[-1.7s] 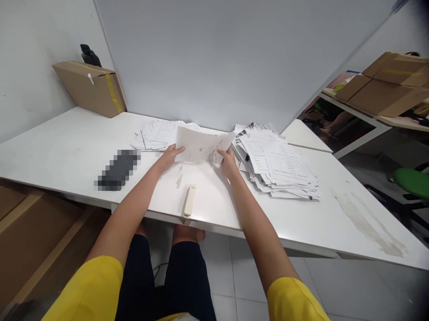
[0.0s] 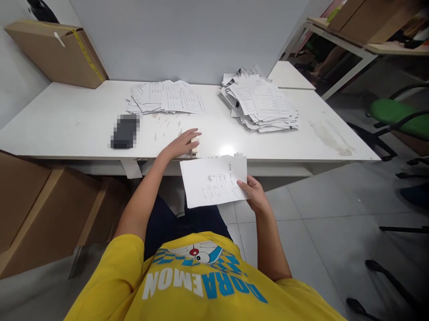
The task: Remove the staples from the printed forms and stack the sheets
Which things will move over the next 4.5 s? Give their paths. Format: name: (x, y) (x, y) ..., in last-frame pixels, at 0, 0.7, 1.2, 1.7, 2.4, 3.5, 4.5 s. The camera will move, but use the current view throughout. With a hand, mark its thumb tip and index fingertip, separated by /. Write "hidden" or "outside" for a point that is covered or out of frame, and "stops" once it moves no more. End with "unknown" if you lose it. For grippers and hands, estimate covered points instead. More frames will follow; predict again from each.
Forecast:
white sheets with handwriting: (214, 180) (225, 174) (224, 171) (221, 170) (218, 173) (218, 171) (258, 103)
right hand: (237, 180)/(234, 175) (246, 178)/(243, 173) (244, 175)/(242, 171) (240, 174)/(238, 173) (239, 174)/(236, 173) (239, 170)/(238, 167) (260, 122)/(262, 120)

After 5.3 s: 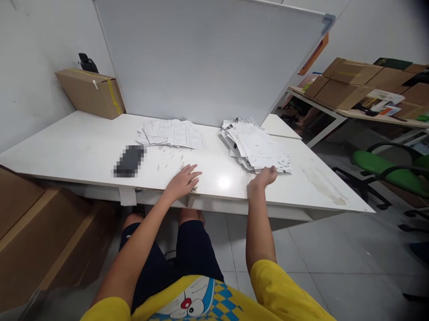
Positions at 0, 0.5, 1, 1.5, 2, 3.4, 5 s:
set of printed forms: (188, 135) (188, 135) (188, 135) (191, 137) (190, 136) (192, 135) (207, 135)
left hand: (198, 178)/(201, 174) (187, 157)/(182, 143) (183, 145)/(180, 141) (184, 146)/(185, 138) (187, 147)/(189, 146) (189, 149)/(191, 149) (185, 142)/(175, 125)
right hand: (267, 165)/(272, 164) (251, 164)/(254, 156) (211, 158)/(208, 148) (199, 150)/(202, 142) (200, 149)/(202, 142) unknown

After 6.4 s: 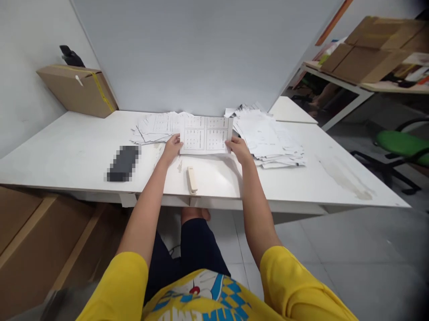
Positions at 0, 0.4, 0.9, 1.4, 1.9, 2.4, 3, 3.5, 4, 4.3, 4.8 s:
set of printed forms: (206, 136) (237, 212) (228, 213) (228, 216) (227, 211) (227, 207) (224, 204) (256, 185) (263, 140) (269, 140) (269, 140)
set of printed forms: hidden hidden hidden hidden hidden hidden hidden hidden (171, 127) (171, 127) (187, 131)
left hand: (183, 144)/(184, 136) (191, 152)/(194, 148) (200, 174)/(203, 166) (200, 174)/(205, 167) (200, 173)/(204, 168) (201, 171)/(206, 170) (200, 172)/(204, 171) (193, 167)/(201, 163) (186, 164)/(192, 162) (176, 155)/(180, 153) (176, 144)/(177, 135)
right hand: (229, 142)/(229, 143) (259, 224)/(253, 213) (253, 222)/(247, 211) (254, 224)/(247, 214) (252, 217)/(247, 208) (256, 208)/(253, 199) (254, 204)/(250, 197) (283, 193)/(287, 190) (261, 151)/(273, 147) (251, 164)/(267, 155) (201, 137)/(206, 134)

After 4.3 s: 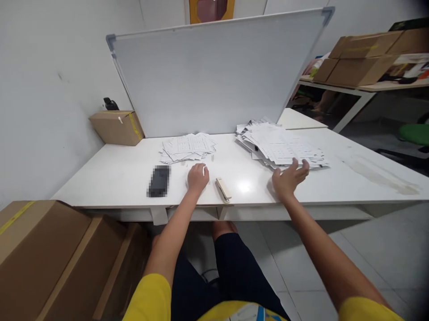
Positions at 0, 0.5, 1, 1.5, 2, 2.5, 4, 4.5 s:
set of printed forms: (198, 144) (211, 145) (212, 142) (210, 140) (206, 142) (214, 143) (213, 144) (211, 145)
left hand: (204, 167)/(206, 165) (200, 157)/(200, 150) (202, 157)/(205, 152) (195, 145)/(195, 143) (201, 144)/(196, 142) stops
right hand: (276, 168)/(290, 157) (223, 149)/(226, 147) (210, 159)/(211, 153) (220, 152)/(211, 146) (205, 162)/(200, 150) (222, 142)/(226, 132) (229, 143)/(229, 142) (227, 145)/(228, 143)

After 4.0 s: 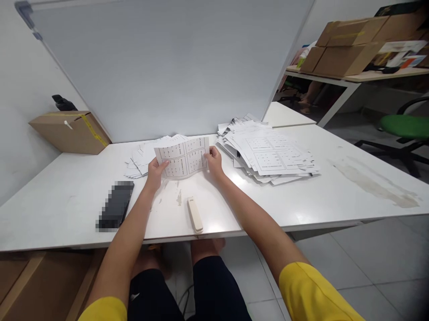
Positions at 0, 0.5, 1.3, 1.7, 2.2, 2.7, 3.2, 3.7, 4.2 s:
set of printed forms: (182, 159) (181, 160) (183, 159) (181, 158) (255, 275) (249, 262) (250, 256) (300, 172) (270, 154)
left hand: (169, 160)/(169, 156) (168, 160)/(168, 156) (169, 161)/(165, 153) (170, 161)/(165, 158) (209, 224)/(207, 208) (209, 218)/(212, 204) (207, 219)/(213, 208) (204, 216)/(204, 196) (202, 215)/(204, 201)
right hand: (206, 155)/(206, 153) (204, 156)/(204, 154) (208, 152)/(210, 151) (202, 156)/(204, 154) (279, 262)/(271, 244) (278, 256)/(269, 241) (273, 242)/(266, 229) (311, 194)/(312, 186) (253, 160)/(288, 145)

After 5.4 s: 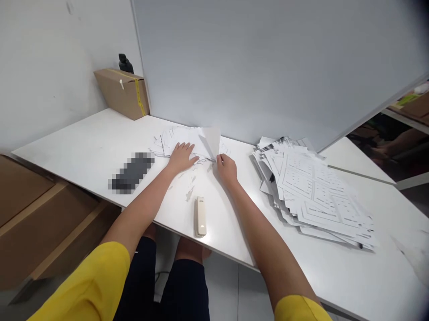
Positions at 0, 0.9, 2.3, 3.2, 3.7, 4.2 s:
set of printed forms: (209, 144) (206, 142) (206, 135) (216, 149) (214, 146) (218, 149)
left hand: (195, 157)/(193, 145) (185, 144)/(186, 150) (197, 147)/(190, 149) (200, 147)/(196, 143) (197, 145)/(195, 141) (202, 154)/(200, 148)
right hand: (219, 157)/(215, 163) (225, 154)/(221, 157) (221, 149)/(219, 147) (239, 149)/(239, 151) (232, 153)/(236, 152) (236, 157)/(241, 156)

